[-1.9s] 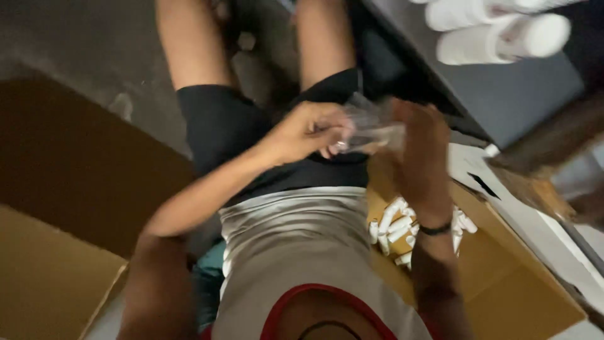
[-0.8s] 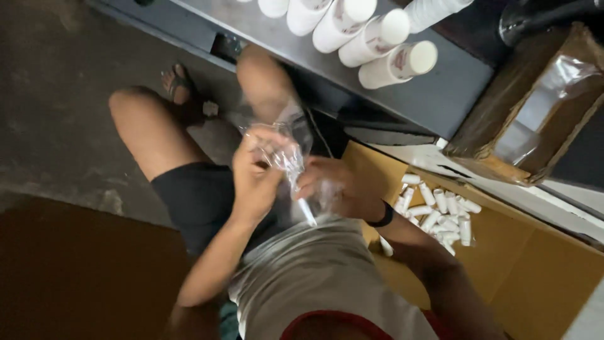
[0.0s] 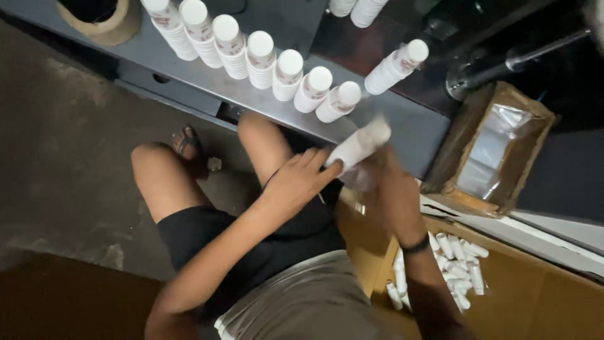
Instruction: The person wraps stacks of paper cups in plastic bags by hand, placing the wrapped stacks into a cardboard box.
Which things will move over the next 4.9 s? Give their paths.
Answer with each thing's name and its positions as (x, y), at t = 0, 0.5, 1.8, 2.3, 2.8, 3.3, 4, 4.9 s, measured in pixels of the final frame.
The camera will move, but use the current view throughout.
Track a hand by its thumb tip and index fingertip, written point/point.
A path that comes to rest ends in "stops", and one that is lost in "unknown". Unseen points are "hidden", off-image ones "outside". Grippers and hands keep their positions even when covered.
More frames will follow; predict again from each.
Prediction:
short stack of paper cups: (359, 146) (316, 193) hidden hidden hidden hidden hidden hidden
short stack of paper cups: (340, 101) (340, 101) (340, 101) (340, 101) (339, 108) (341, 185) (325, 216) hidden
bunch of clear plastic bags: (363, 177) (368, 207) (312, 191) (319, 232) (368, 139) (302, 233) (361, 191) (290, 216)
clear plastic bag: hidden hidden (197, 178) (273, 183) (295, 126) (347, 182) (321, 216) hidden
left hand: (320, 177)/(333, 164) (315, 221)/(318, 190) (151, 193)/(152, 196) (269, 209)/(259, 202) (327, 147)/(338, 134) (306, 187)/(302, 175) (310, 199)/(312, 193) (278, 222)/(270, 221)
right hand: (357, 181)/(362, 163) (331, 207)/(332, 191) (330, 192)/(323, 177) (313, 225)/(310, 217) (356, 127)/(354, 111) (299, 228)/(301, 217) (334, 200)/(339, 165) (300, 230)/(306, 211)

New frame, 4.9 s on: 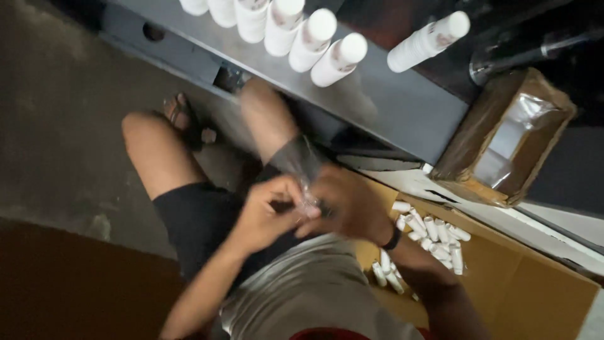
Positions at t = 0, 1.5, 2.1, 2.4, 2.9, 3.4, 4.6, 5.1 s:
short stack of paper cups: (339, 59) (323, 161) (397, 236) hidden hidden hidden hidden hidden
short stack of paper cups: (312, 40) (312, 40) (312, 40) (312, 40) (312, 40) hidden (274, 191) hidden
bunch of clear plastic bags: (307, 194) (327, 179) (338, 174) (314, 179) (293, 175) (276, 155) hidden hidden
left hand: (294, 198)/(286, 197) (318, 180)/(331, 155) (304, 165)/(315, 166) (299, 177)/(300, 172) (288, 183)/(275, 177) (268, 163)/(264, 161) (290, 182)/(290, 164) (347, 200)/(346, 185)
right hand: (316, 208)/(323, 189) (316, 170)/(316, 166) (327, 194)/(331, 143) (304, 198)/(307, 151) (312, 194)/(308, 182) (286, 177)/(285, 159) (324, 159)/(312, 146) (409, 46)/(477, 13)

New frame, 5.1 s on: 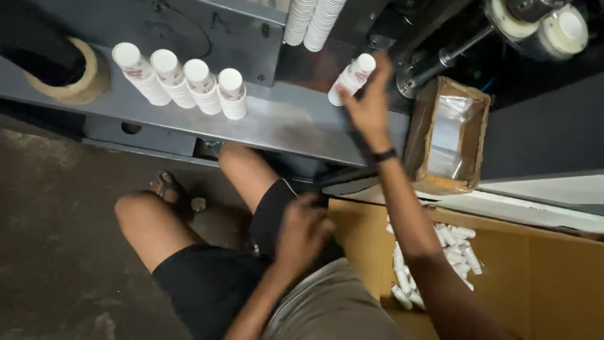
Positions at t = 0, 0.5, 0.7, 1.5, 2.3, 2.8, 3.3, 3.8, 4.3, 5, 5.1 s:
short stack of paper cups: hidden hidden hidden hidden hidden (301, 128) (300, 125) (314, 124) (305, 123) stops
tall stack of paper cups: (326, 23) (326, 23) (357, 18) (265, 73) (321, 86) (340, 91) (317, 124) (330, 84) stops
bunch of clear plastic bags: hidden hidden hidden hidden hidden hidden hidden hidden (444, 138) (462, 142) (471, 144)
left hand: (329, 225)/(323, 212) (303, 146)/(297, 144) (311, 139)/(285, 116) (272, 123)/(238, 114) (308, 137)/(272, 129) (313, 142)/(283, 130) (310, 147)/(288, 129) (316, 151)/(300, 140) (313, 149)/(297, 136) (333, 161)/(325, 154) (397, 171)/(378, 134)
right hand: (340, 88)/(380, 54) outside outside (288, 92)/(322, 32) (320, 118)/(334, 70) (322, 108)/(359, 63) (305, 134)/(319, 103) (327, 98)/(358, 63) (443, 145)/(447, 139) (474, 134)/(481, 132) (491, 135)/(495, 136)

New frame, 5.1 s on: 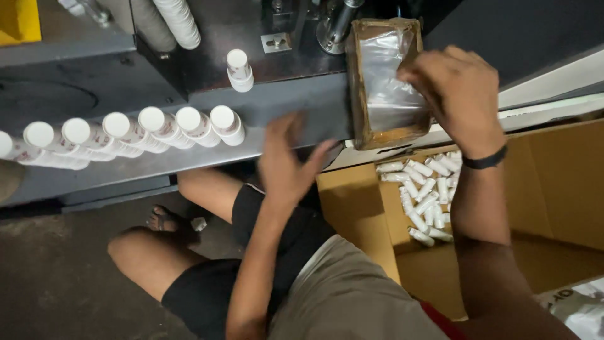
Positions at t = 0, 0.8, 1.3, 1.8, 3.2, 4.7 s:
bunch of clear plastic bags: (392, 87) (238, 244) (233, 261) (268, 242) (263, 261) (278, 196)
left hand: (332, 142)/(294, 114) (241, 236)/(236, 235) (200, 275)/(194, 292) (223, 251)/(217, 256) (258, 211)/(244, 200) (71, 333)/(94, 335)
right hand: (408, 70)/(413, 69) (245, 259)/(214, 226) (246, 255)/(245, 241) (255, 259)/(249, 261) (260, 248)/(242, 259) (300, 204)/(273, 192)

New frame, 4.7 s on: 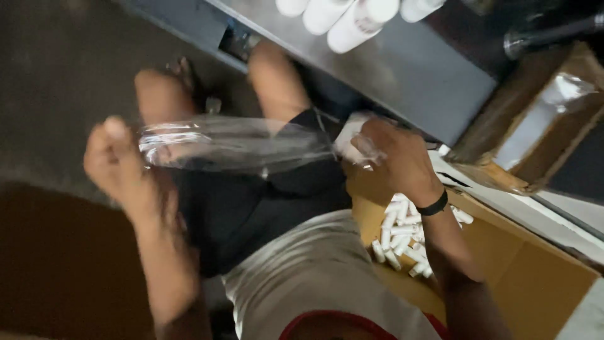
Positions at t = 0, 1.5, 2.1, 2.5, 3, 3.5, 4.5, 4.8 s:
short stack of paper cups: (324, 13) (324, 13) (324, 13) (324, 13) (324, 13) (324, 13) (329, 47) (348, 144)
short stack of paper cups: (361, 24) (351, 117) (313, 176) hidden hidden hidden hidden hidden
bunch of clear plastic bags: (359, 144) (316, 185) (363, 162) (352, 162) (292, 176) (353, 179) (344, 101) (283, 210)
clear plastic bag: (236, 144) (356, 105) (312, 172) hidden hidden hidden hidden hidden
clear plastic bag: hidden hidden hidden hidden (262, 172) (245, 143) (336, 29) (352, 146)
left hand: (115, 127)/(134, 147) (305, 129)/(314, 108) (313, 157)/(314, 140) (310, 152)/(322, 154) (241, 157)/(243, 160) (290, 176)/(285, 177) (304, 111)/(315, 75) (301, 150)/(298, 134)
right hand: (371, 166)/(358, 137) (309, 173)/(311, 160) (336, 158)/(338, 134) (354, 185)/(350, 122) (304, 176)/(305, 167) (300, 200)/(296, 188) (347, 96)/(336, 86) (271, 191)/(267, 179)

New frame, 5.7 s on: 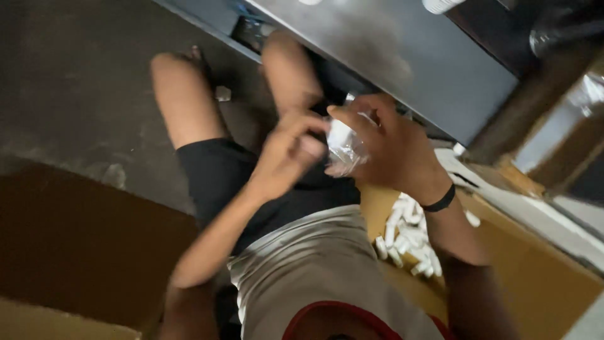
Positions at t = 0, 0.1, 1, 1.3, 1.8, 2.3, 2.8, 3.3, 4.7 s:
short stack of paper cups: outside outside outside outside outside outside (338, 110) (285, 157) hidden
bunch of clear plastic bags: (345, 146) (333, 149) (336, 167) (305, 136) (337, 16) outside (273, 188) (324, 167) (361, 150)
clear plastic bag: hidden hidden (265, 101) (283, 106) (321, 9) outside (339, 110) (286, 158) hidden
left hand: (322, 147)/(326, 129) (327, 161)/(334, 150) (284, 132)/(277, 136) (295, 127)/(287, 129) (304, 29)/(311, 3) (297, 11)/outside (293, 102)/(283, 92) (303, 142)/(302, 107) (286, 149)/(272, 154)
right hand: (330, 174)/(335, 111) (318, 177)/(317, 117) (314, 153)/(315, 151) (318, 133)/(307, 132) outside outside (265, 167)/(259, 161) (303, 146)/(302, 123) (311, 168)/(308, 153)

